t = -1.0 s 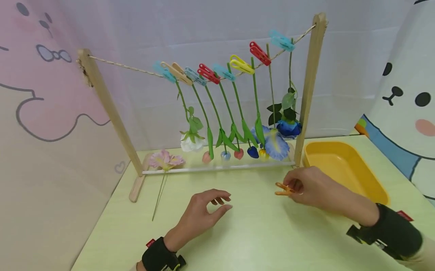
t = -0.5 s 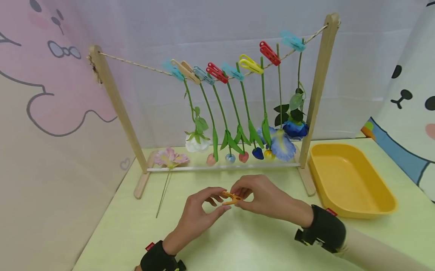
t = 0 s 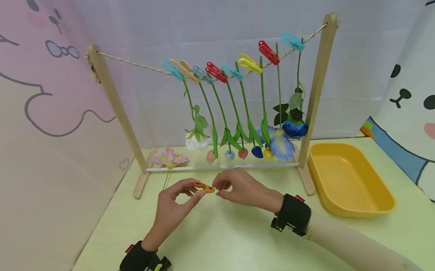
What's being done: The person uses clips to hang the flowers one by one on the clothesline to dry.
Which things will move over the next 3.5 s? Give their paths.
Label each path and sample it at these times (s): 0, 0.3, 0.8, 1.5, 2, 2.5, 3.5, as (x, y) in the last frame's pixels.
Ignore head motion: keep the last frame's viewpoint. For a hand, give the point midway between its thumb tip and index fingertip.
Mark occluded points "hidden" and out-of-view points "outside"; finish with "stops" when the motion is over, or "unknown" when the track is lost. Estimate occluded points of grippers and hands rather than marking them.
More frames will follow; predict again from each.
orange clothespin: (205, 188) (179, 181) (146, 178) (138, 179) (135, 163) (136, 111) (154, 62)
pink flower with thin stem: (170, 160) (170, 160) (170, 160) (179, 160) (169, 164) (178, 156) (177, 141)
left hand: (200, 189) (175, 183) (141, 180) (133, 181) (127, 164) (126, 110) (144, 53)
right hand: (214, 193) (208, 186) (180, 182) (176, 185) (160, 161) (169, 128) (170, 105)

